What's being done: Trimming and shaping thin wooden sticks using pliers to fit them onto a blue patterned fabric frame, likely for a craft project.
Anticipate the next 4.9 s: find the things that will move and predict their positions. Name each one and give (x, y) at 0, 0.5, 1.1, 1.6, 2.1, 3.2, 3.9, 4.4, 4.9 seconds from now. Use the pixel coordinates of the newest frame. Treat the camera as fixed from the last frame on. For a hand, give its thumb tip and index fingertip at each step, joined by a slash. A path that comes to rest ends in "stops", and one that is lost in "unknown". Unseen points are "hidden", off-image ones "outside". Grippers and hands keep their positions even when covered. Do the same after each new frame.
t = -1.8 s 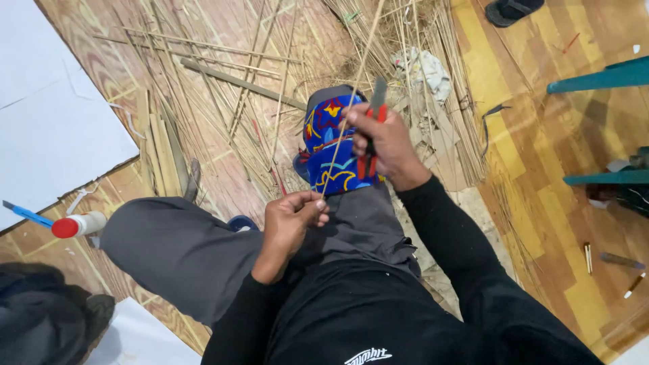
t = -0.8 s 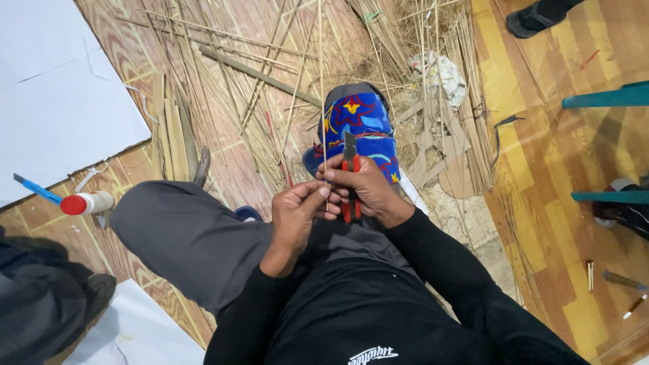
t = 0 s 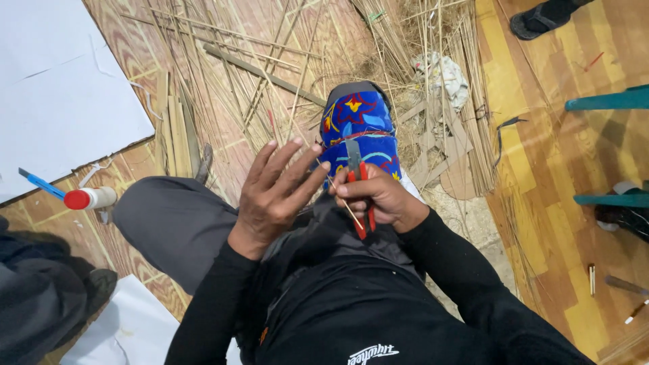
red utility knife: (359, 187) (378, 182) (390, 164) (373, 164) (374, 164) (365, 169) (393, 149) (374, 160) (379, 143)
thin bamboo stick: (309, 147) (214, 159) (242, 218) (329, 186) (334, 182) (340, 177) (338, 192) (335, 186) (334, 178)
left hand: (314, 168)/(331, 160) (328, 194)/(322, 192) (320, 184)/(317, 183) (331, 185)/(334, 182) (332, 184)/(333, 184) (340, 180)/(339, 177) (345, 184)/(345, 181) (337, 181)/(337, 181) (331, 183)/(332, 183)
right hand: (340, 191)/(336, 185) (356, 205)/(353, 199) (363, 167)/(365, 170) (349, 157)/(353, 155) (349, 157)/(349, 152) (343, 171)/(341, 166) (371, 139)/(376, 140) (348, 158)/(352, 148) (358, 131)/(357, 125)

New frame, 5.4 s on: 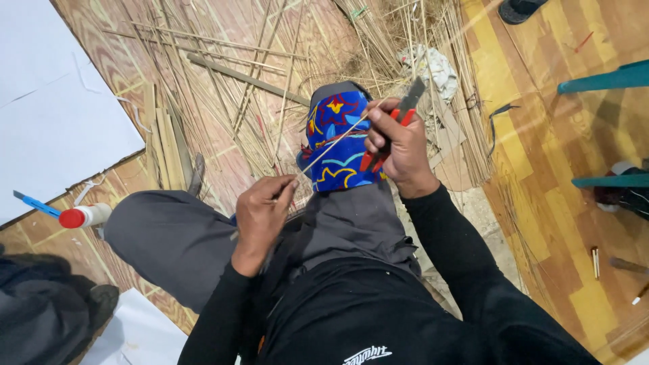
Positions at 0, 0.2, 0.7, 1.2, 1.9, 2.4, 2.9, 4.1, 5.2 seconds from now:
red utility knife: (396, 124) (398, 137) (358, 189) (326, 202) (381, 139) (393, 136) (370, 165) (430, 110) (368, 172)
thin bamboo stick: (340, 138) (400, 119) (354, 193) (300, 189) (336, 151) (297, 194) (324, 179) (363, 142) (358, 130)
left hand: (292, 182)/(295, 179) (270, 162)/(272, 161) (281, 138)/(274, 138) (295, 125)/(291, 122) (293, 215)/(293, 208) (287, 209)/(285, 202) (330, 181)/(326, 177) (283, 226)/(288, 226) (319, 210)/(320, 208)
right hand: (374, 110)/(375, 103) (370, 128)/(370, 122) (322, 174)/(324, 173) (314, 193)/(294, 178) (353, 125)/(349, 125) (372, 118)/(369, 121) (345, 156)/(346, 154) (422, 88)/(416, 85) (342, 164)/(346, 162)

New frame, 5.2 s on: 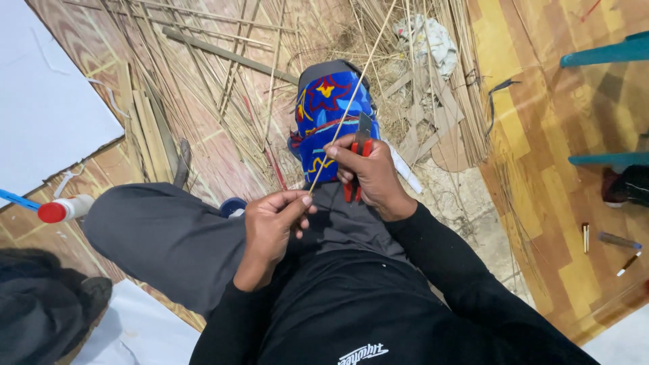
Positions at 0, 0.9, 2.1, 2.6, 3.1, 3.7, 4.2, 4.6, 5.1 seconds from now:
red utility knife: (358, 156) (392, 109) (364, 159) (359, 159) (356, 163) (356, 161) (400, 148) (381, 172) (376, 174)
thin bamboo stick: (347, 109) (349, 119) (330, 159) (321, 166) (320, 168) (320, 166) (311, 172) (313, 174) (335, 188)
left hand: (307, 198)/(308, 194) (262, 268)/(268, 265) (326, 162)/(328, 159) (320, 169)/(323, 166) (318, 172)/(319, 170) (317, 168)/(319, 168) (312, 172)/(312, 170) (312, 173)/(313, 172) (333, 185)/(333, 186)
right hand: (330, 149)/(334, 145) (369, 96)/(366, 97) (337, 147)/(340, 147) (330, 149)/(333, 147) (328, 154)/(333, 150) (326, 153)/(331, 150) (365, 145)/(375, 123) (359, 167)/(361, 151) (352, 178)/(350, 169)

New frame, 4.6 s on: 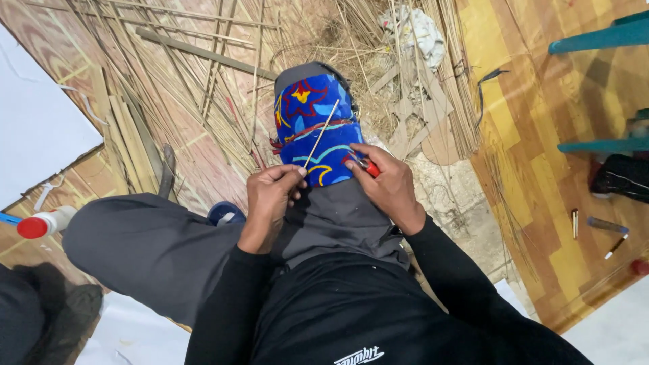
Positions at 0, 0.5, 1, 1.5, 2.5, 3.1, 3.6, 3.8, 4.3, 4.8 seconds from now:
red utility knife: (371, 167) (366, 171) (358, 172) (354, 173) (355, 164) stops
thin bamboo stick: (302, 172) (324, 187) (327, 182) (321, 178) (304, 197) (303, 198) (304, 197) (305, 194) (307, 188) (307, 187)
left hand: (301, 171)/(303, 170) (322, 185)/(323, 186) (323, 185)/(324, 185) (317, 180)/(318, 177) (314, 164)/(315, 159) (312, 168)/(314, 166) (311, 171)/(314, 170) stops
right hand: (348, 164)/(350, 147) (342, 176)/(339, 167) (334, 177)/(329, 173) (331, 173)/(329, 171) (331, 169)/(325, 157) stops

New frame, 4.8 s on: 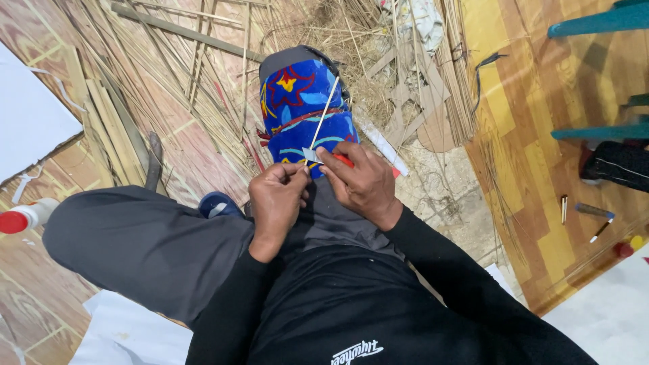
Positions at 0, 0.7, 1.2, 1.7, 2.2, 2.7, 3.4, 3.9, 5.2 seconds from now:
thin bamboo stick: (299, 182) (300, 183) (296, 195) (292, 210) (284, 230) (276, 231) (288, 205) (290, 205) (274, 253)
left hand: (303, 171)/(305, 167) (304, 170)/(306, 165) (299, 185)/(300, 180) (293, 201)/(293, 196) (285, 226)/(286, 220) (280, 205)/(281, 201) (303, 158)/(303, 156) (304, 160)/(304, 158) (278, 230)/(280, 227)

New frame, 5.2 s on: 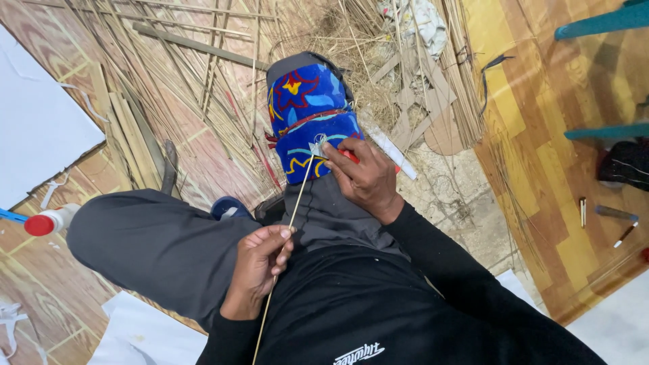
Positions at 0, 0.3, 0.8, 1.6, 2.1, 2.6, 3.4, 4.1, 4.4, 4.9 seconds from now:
red utility knife: (351, 157) (359, 148) (345, 167) (342, 165) (358, 134) (356, 130) (373, 146) (374, 147) (373, 151) (361, 147)
thin bamboo stick: (282, 253) (275, 254) (297, 201) (301, 201) (301, 206) (303, 207) (301, 176) (302, 168) (302, 168) (298, 192)
left hand: (286, 231)/(289, 229) (274, 238)/(281, 239) (299, 204)/(298, 197) (300, 199)/(302, 197) (302, 206)/(303, 204) (303, 207)/(304, 203) (303, 169)/(304, 166) (300, 172)/(305, 155) (302, 171)/(305, 155) (307, 162)/(308, 151)
right hand: (329, 159)/(324, 146) (344, 146)/(342, 130) (319, 164)/(319, 158) (316, 155)/(320, 158) (336, 113)/(333, 113) (338, 110)/(334, 116) (353, 144)/(363, 131) (360, 140)/(364, 128) (358, 146)/(361, 133) (352, 145)/(351, 112)

